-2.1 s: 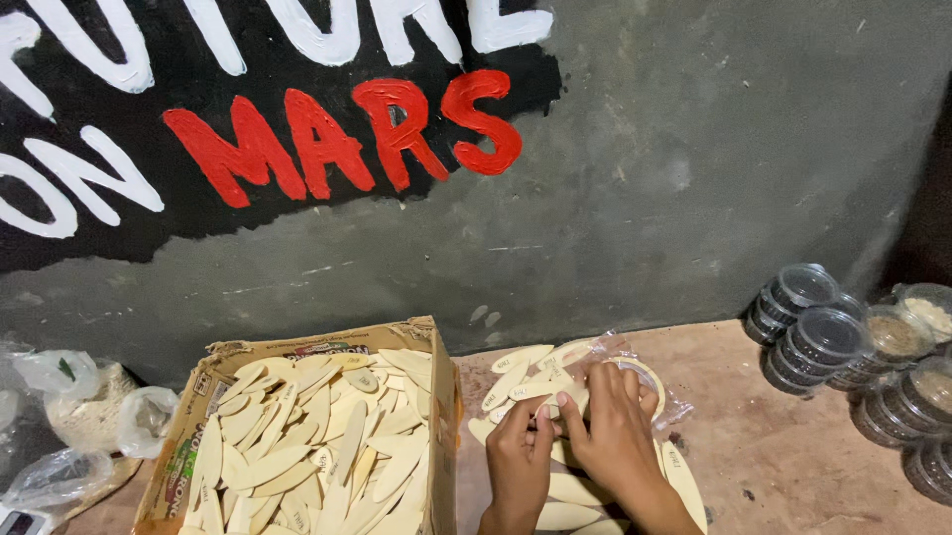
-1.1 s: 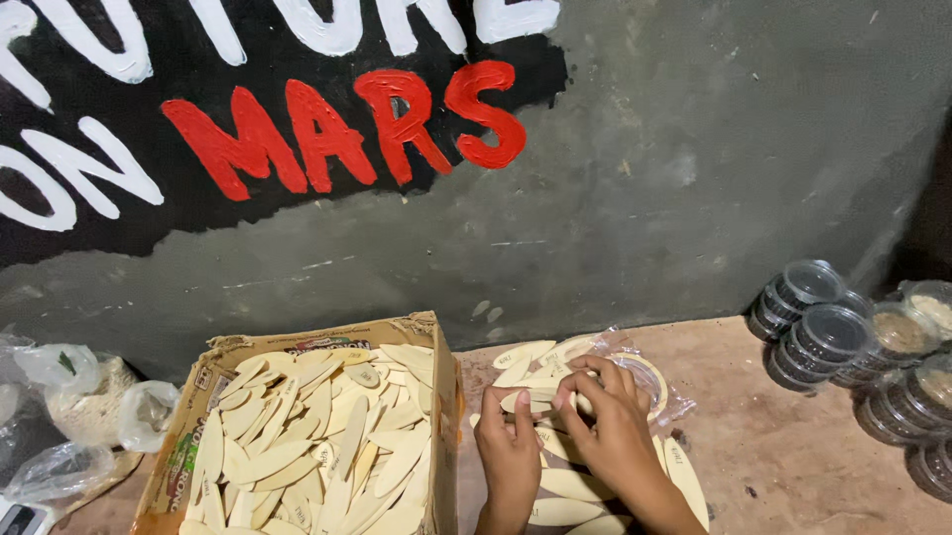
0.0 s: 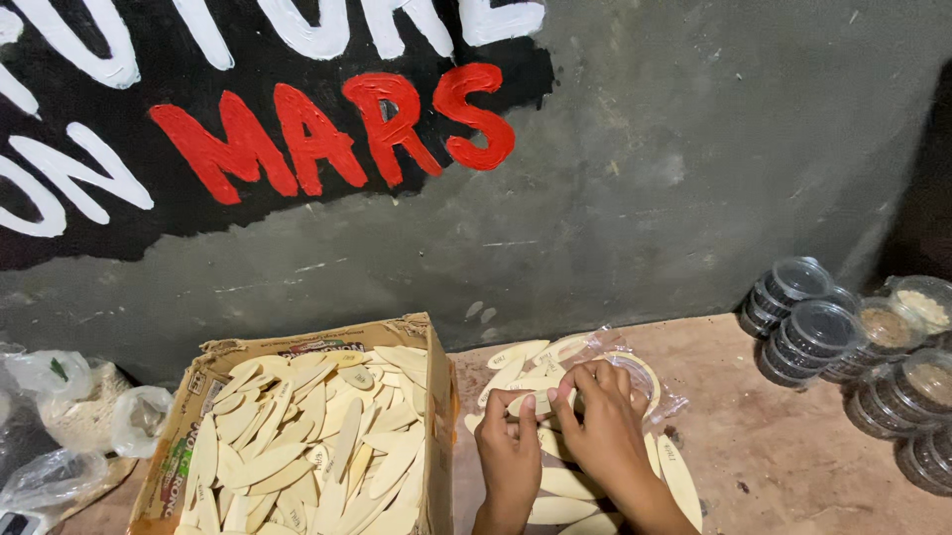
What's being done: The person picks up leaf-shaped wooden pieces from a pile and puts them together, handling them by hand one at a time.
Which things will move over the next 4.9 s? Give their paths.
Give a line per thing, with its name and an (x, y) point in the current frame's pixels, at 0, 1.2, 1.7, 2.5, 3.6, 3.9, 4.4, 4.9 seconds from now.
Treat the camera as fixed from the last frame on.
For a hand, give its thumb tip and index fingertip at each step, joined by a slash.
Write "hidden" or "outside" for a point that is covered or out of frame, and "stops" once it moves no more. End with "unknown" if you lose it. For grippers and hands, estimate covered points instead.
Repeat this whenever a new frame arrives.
leaf-shaped wooden piece: (535, 403) (521, 402) (514, 399) (519, 403) (513, 413) (503, 412) stops
thin roll of tape: (577, 403) (563, 413) (580, 405) (580, 406) (565, 407) (563, 411) (567, 426) (571, 436)
left hand: (529, 399)/(530, 404) (531, 394)/(516, 402) stops
right hand: (553, 393)/(565, 398) (534, 407)/(562, 403) (553, 404)/(556, 407) (548, 393)/(556, 405) (545, 400)/(556, 396) (542, 413)/(558, 395) (555, 401)/(555, 399) (549, 398)/(548, 408)

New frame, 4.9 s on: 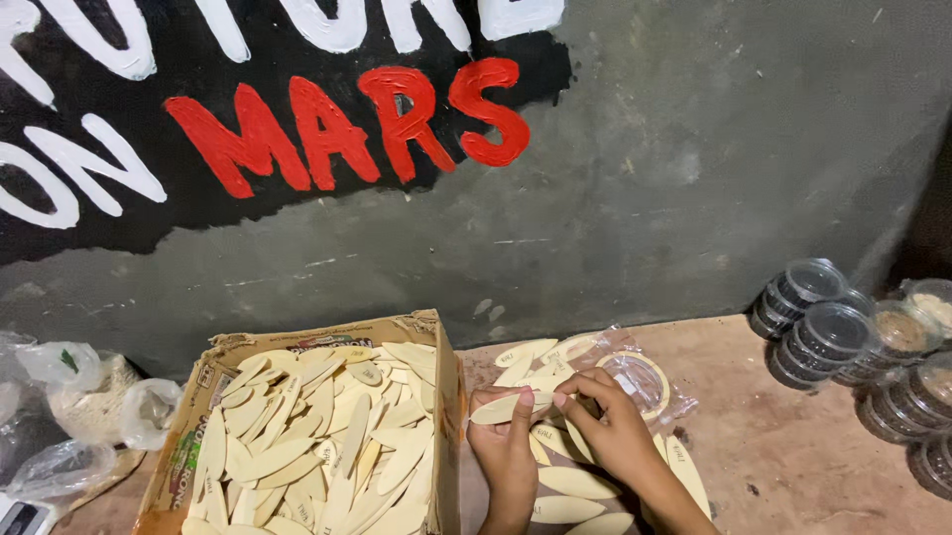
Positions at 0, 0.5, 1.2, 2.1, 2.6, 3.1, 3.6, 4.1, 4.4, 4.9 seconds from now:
leaf-shaped wooden piece: (509, 407) (509, 408) (510, 407) (505, 399) (542, 418) (537, 418) (529, 417) (542, 426) (537, 429) (534, 429)
thin roll of tape: (579, 434) (579, 434) (579, 434) (580, 409) (581, 408) (576, 406) (582, 405) (580, 417) (575, 417) (579, 409)
left hand: (526, 393)/(517, 397) (525, 394)/(516, 398) (528, 393)/(518, 398) (498, 390)/(494, 379) (557, 405)/(563, 413) (554, 410)/(550, 412) (550, 400)/(541, 411) (545, 402)/(536, 413) (536, 396)/(529, 411) (528, 391)/(524, 392)

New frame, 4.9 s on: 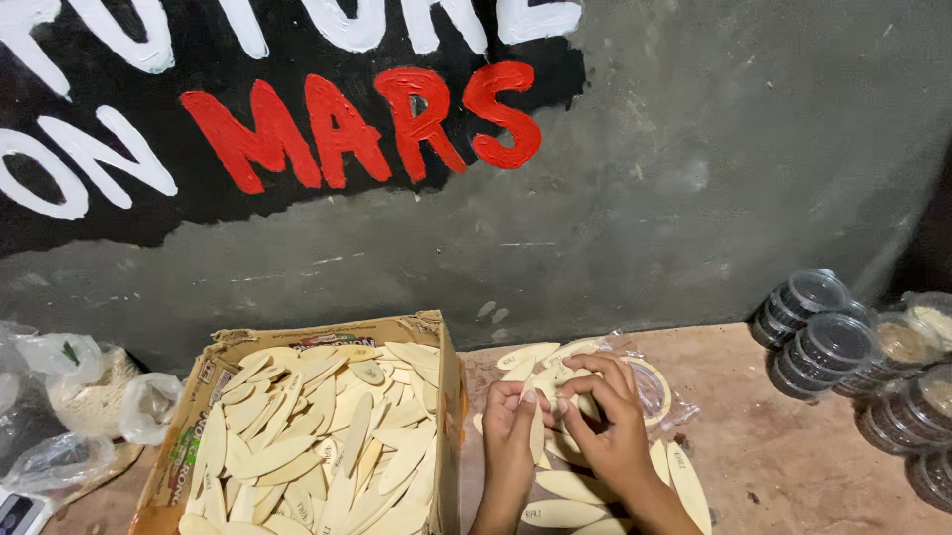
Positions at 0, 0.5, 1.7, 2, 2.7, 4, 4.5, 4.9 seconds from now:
leaf-shaped wooden piece: (537, 431) (517, 411) (519, 403) (531, 413) (543, 417) (540, 412) stops
thin roll of tape: (583, 412) (566, 431) (580, 452) (570, 458) (563, 459) (564, 454) (570, 447) (575, 442)
left hand: (531, 393)/(527, 393) (545, 395)/(541, 397) (529, 395)/(533, 386) (517, 394)/(525, 394) (532, 403)/(539, 401) (547, 398)/(551, 397) (550, 399)/(550, 401) (543, 400)/(542, 402)
right hand: (564, 400)/(560, 397) (554, 409)/(551, 395) (554, 403)/(552, 410) (557, 396)/(554, 414) (557, 399)/(557, 412) (562, 401)/(570, 411) stops

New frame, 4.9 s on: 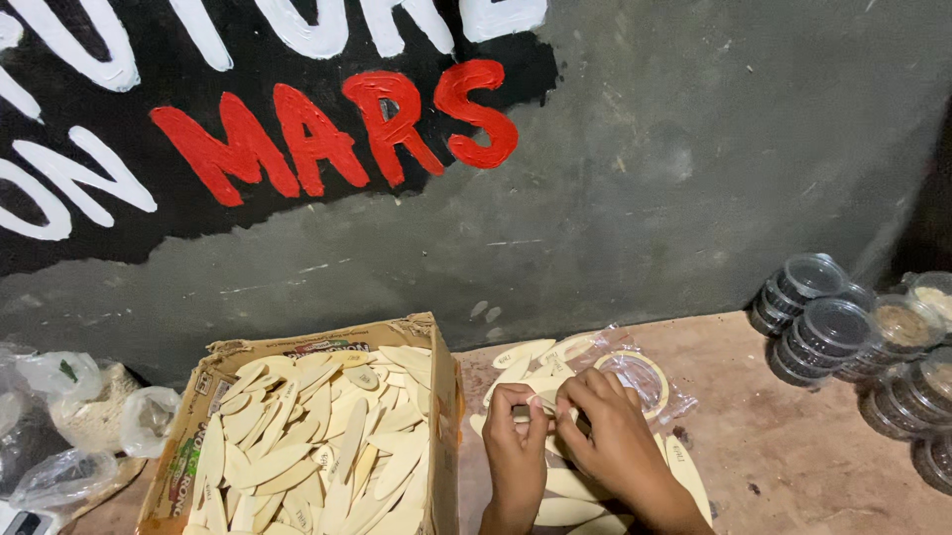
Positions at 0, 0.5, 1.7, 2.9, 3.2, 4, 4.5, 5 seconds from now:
thin roll of tape: (569, 441) (575, 434) hidden (575, 430) (575, 432) hidden hidden (573, 421)
left hand: (535, 400)/(535, 402) (541, 405)/(540, 406) (541, 398)/(547, 406) (527, 397)/(535, 402) (530, 397)/(536, 402) (530, 397)/(533, 400) (534, 393)/(537, 398) (514, 392)/(514, 395)
right hand: (558, 411)/(563, 415) (560, 396)/(569, 408) (556, 401)/(559, 403) (556, 390)/(567, 404) (555, 391)/(567, 401) (546, 398)/(553, 393) (549, 400)/(559, 395) (553, 405)/(556, 410)

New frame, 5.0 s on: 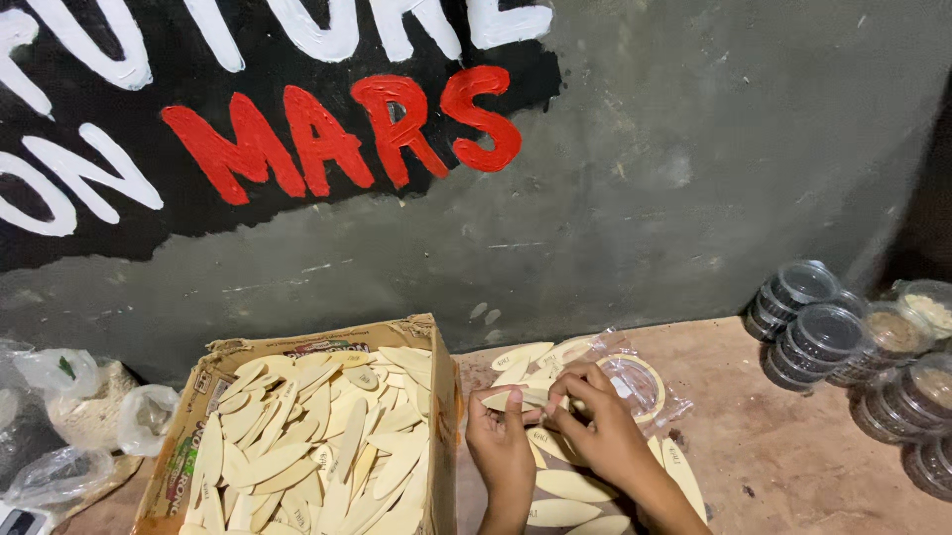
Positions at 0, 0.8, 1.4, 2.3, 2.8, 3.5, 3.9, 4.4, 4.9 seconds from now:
thin roll of tape: (571, 422) (575, 440) (574, 441) (550, 452) (561, 422) (575, 452) (574, 454) (572, 453) (570, 443)
left hand: (513, 393)/(513, 396) (524, 400)/(523, 401) (526, 402)/(525, 403) (499, 395)/(512, 399) (534, 395)/(531, 387) (518, 394)/(511, 387) (518, 394)/(512, 387) (519, 395)/(513, 387) (545, 400)/(525, 387)
right hand: (551, 406)/(554, 411) (552, 398)/(565, 402) (553, 399)/(565, 403) (533, 410)/(538, 420) (542, 402)/(555, 410) (542, 409)/(551, 427) (542, 412)/(554, 428) (543, 407)/(537, 427) (547, 401)/(547, 413)

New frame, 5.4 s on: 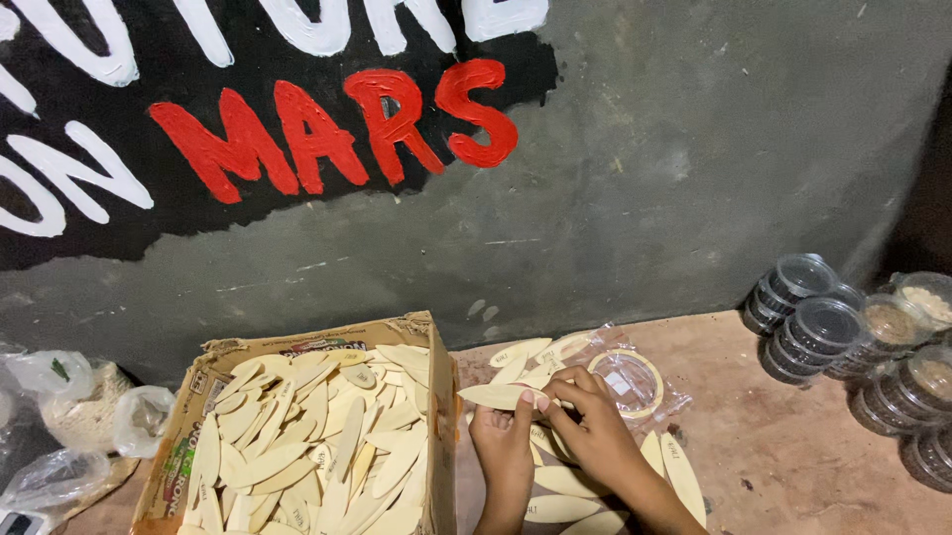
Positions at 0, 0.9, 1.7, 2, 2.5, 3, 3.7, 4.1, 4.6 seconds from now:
leaf-shaped wooden piece: (503, 397) (498, 401) (496, 401) (496, 404) (503, 411) (502, 405) (506, 415) (510, 400) (531, 385)
thin roll of tape: (564, 437) (570, 435) (568, 432) (567, 431) (567, 414) (567, 410) (573, 409) (575, 409) (606, 383)
left hand: (527, 394)/(518, 385) (527, 392)/(511, 379) (526, 393)/(508, 378) (525, 392)/(509, 380) (542, 395)/(527, 395) (543, 397)/(533, 379) (549, 413)/(526, 413) (552, 411)/(546, 383) (557, 415)/(559, 402)
right hand: (543, 401)/(542, 406) (553, 399)/(553, 407) (548, 395)/(548, 399) (548, 397)/(549, 403) (547, 397)/(549, 405) (550, 403)/(553, 402) (553, 421)/(568, 421) (555, 418)/(566, 419) (614, 367)/(612, 370)

